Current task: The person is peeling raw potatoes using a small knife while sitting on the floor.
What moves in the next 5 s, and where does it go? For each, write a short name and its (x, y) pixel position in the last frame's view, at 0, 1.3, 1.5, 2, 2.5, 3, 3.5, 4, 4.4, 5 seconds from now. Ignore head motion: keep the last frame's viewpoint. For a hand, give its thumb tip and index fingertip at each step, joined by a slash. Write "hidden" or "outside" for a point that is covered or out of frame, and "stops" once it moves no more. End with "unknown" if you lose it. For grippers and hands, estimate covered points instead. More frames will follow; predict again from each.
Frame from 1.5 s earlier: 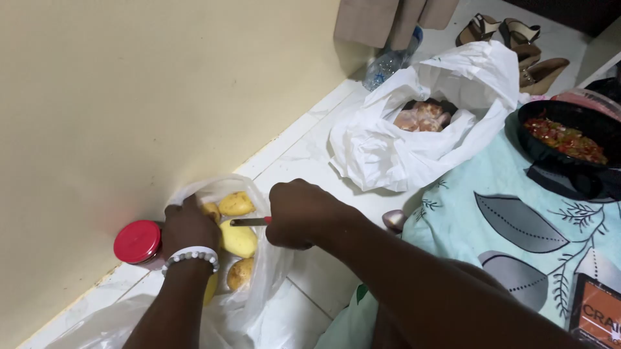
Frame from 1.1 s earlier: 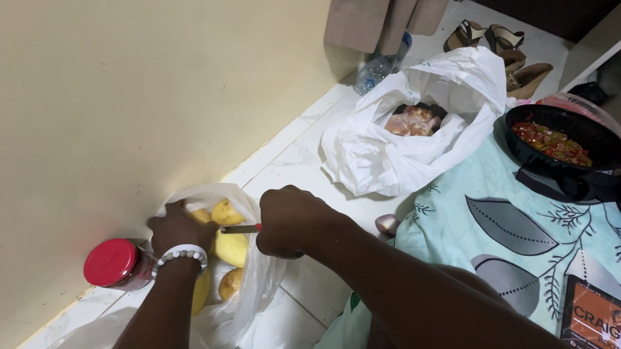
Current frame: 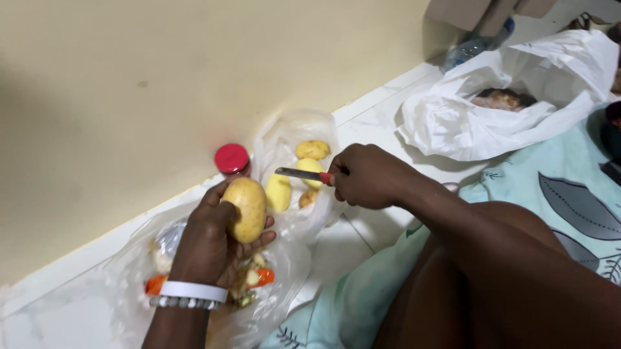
small red-handled knife: (310, 175) (222, 302) (224, 314) (215, 341) (214, 344) (212, 343) (203, 337) (205, 332) (226, 293) (197, 336)
large oval yellow potato: (244, 209) (181, 303) (185, 307) (203, 315) (206, 320) (211, 322) (213, 322) (216, 328) (200, 329) (208, 313)
left hand: (236, 213)/(242, 180) (143, 297)/(171, 271) (147, 298)/(172, 280) (176, 315)/(204, 291) (182, 303)/(203, 299) (196, 303)/(226, 296) (198, 305)/(220, 301) (194, 305)/(216, 303) (179, 306)/(208, 302) (184, 290)/(201, 282)
right hand: (333, 180)/(336, 190) (243, 310)/(257, 302) (244, 319)/(259, 311) (231, 343)/(250, 336) outside/(257, 338) outside/(247, 343) (228, 346)/(246, 342) (220, 335)/(249, 338) (240, 298)/(261, 306) (207, 341)/(239, 336)

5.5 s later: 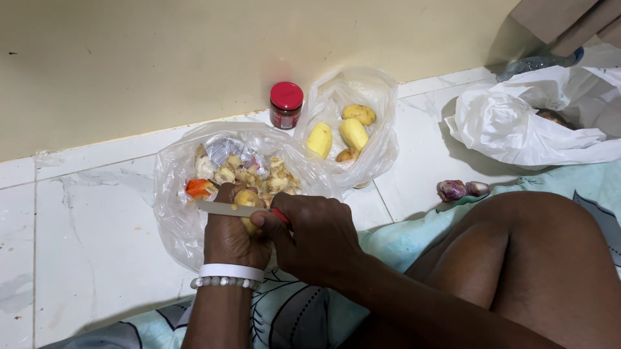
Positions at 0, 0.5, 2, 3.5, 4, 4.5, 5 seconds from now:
small red-handled knife: (246, 211) (280, 186) (258, 212) (258, 212) (264, 209) (277, 197) (257, 213)
right hand: (255, 216)/(282, 229) (292, 189)/(308, 211) (275, 215)/(287, 223) (275, 216)/(291, 232) (281, 214)/(290, 228) (289, 202)/(303, 221) (274, 216)/(292, 233)

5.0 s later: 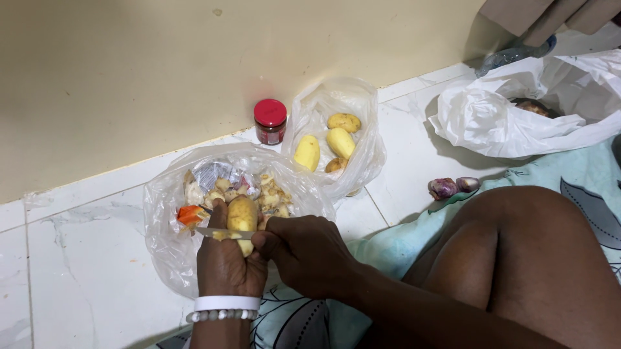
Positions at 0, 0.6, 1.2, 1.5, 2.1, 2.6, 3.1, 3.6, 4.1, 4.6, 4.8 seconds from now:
small red-handled knife: (243, 235) (248, 228) (254, 218) (245, 233) (261, 215) (248, 231) (268, 212) (253, 222) (253, 224) (259, 217) (269, 208)
large oval yellow potato: (243, 224) (247, 225) (238, 228) (246, 229) (245, 234) (249, 234) (245, 237) (251, 235) (246, 233) (243, 239) (231, 234)
left hand: (214, 201)/(242, 200) (228, 215)/(235, 200) (216, 201)/(237, 199) (222, 206)/(241, 207) (225, 208)/(246, 209) (228, 208)/(244, 207) (226, 210)/(245, 209) (226, 208)/(248, 209) (223, 205)/(246, 202) (227, 209)/(244, 213) (211, 209)/(239, 205)
right hand: (260, 236)/(280, 250) (263, 232)/(279, 244) (269, 222)/(277, 236) (263, 235)/(274, 250) (272, 214)/(288, 232) (264, 233)/(280, 248) (279, 212)/(292, 234) (267, 224)/(279, 242) (266, 229)/(272, 242) (270, 222)/(287, 234) (282, 210)/(296, 231)

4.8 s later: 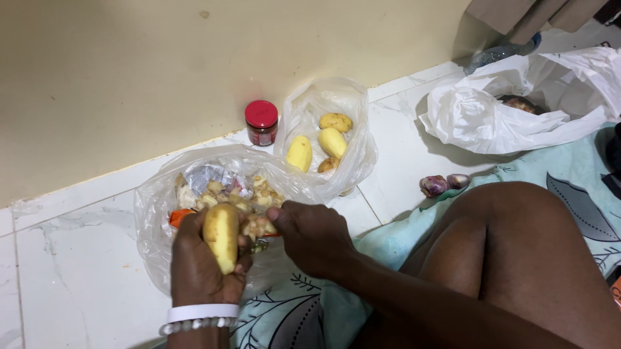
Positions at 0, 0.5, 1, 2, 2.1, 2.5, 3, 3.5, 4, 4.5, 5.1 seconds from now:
small red-handled knife: (260, 209) (242, 224) (252, 211) (255, 214) (252, 216) (243, 225) (238, 238) (241, 231) (266, 209) (246, 220) (237, 231)
large oval yellow potato: (221, 237) (246, 236) (224, 236) (224, 236) (229, 234) (237, 231) (239, 236) (243, 236) (224, 239) (236, 225) (239, 233)
left hand: (200, 212)/(229, 207) (222, 210)/(238, 210) (206, 207)/(227, 206) (203, 207)/(224, 207) (209, 204)/(226, 202) (215, 204)/(235, 207) (221, 210)/(232, 215) (220, 211)/(236, 215) (201, 215)/(222, 212) (207, 201)/(226, 199) (217, 210)/(229, 209)
right hand: (273, 211)/(287, 231) (255, 227)/(272, 241) (264, 216)/(277, 233) (270, 217)/(282, 235) (267, 220)/(279, 241) (258, 229)/(263, 243) (254, 241)/(271, 255) (253, 232)/(269, 243) (278, 211)/(292, 234) (260, 221)/(263, 240) (251, 233)/(269, 246)

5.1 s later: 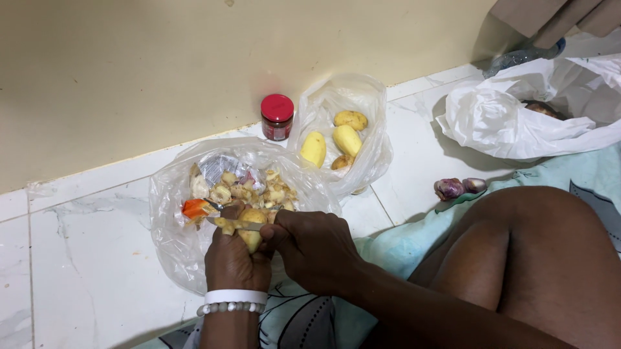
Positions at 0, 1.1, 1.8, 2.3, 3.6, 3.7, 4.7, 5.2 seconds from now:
small red-handled knife: (252, 226) (254, 218) (248, 242) (265, 221) (256, 229) (266, 224) (262, 223) (255, 234)
large oval yellow potato: (251, 228) (241, 221) (242, 236) (239, 237) (247, 227) (241, 228) (250, 228) (251, 230)
left hand: (232, 204)/(243, 204) (223, 192)/(233, 187) (223, 206)/(236, 212) (223, 208)/(241, 211) (231, 211)/(245, 209) (232, 209)/(245, 208) (248, 213)/(256, 201) (234, 212)/(250, 209)
right hand: (266, 228)/(282, 243) (270, 222)/(278, 237) (264, 243)/(282, 255) (279, 223)/(293, 235) (272, 231)/(286, 240) (281, 224)/(292, 234) (275, 225)/(294, 236) (272, 235)/(288, 245)

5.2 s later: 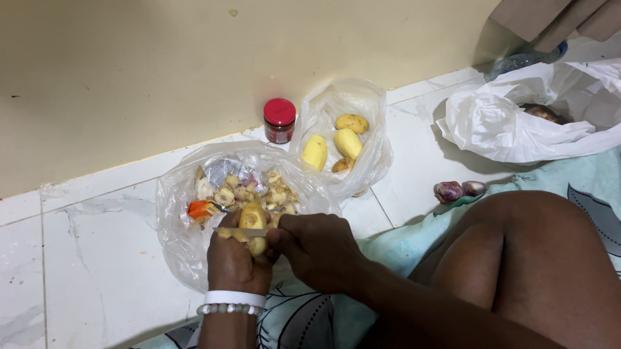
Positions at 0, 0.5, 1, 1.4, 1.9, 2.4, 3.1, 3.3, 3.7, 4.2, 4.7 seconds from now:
small red-handled knife: (257, 233) (262, 218) (257, 225) (280, 199) (259, 222) (275, 206) (271, 212) (277, 204) (261, 219) (266, 214) (272, 211)
left hand: (236, 211)/(253, 208) (231, 209)/(247, 203) (246, 212)/(255, 207) (233, 208)/(249, 202) (242, 208)/(256, 207) (228, 208)/(247, 197) (237, 206)/(254, 207) (231, 203)/(247, 198) (241, 209)/(252, 200) (231, 201)/(252, 205) (226, 190)/(243, 188)
right hand: (273, 233)/(289, 244) (277, 221)/(283, 234) (272, 226)/(287, 241) (296, 202)/(308, 227) (273, 224)/(290, 240) (288, 209)/(301, 230) (285, 214)/(299, 232) (292, 205)/(303, 229) (275, 222)/(289, 241) (279, 217)/(295, 234) (286, 211)/(295, 234)

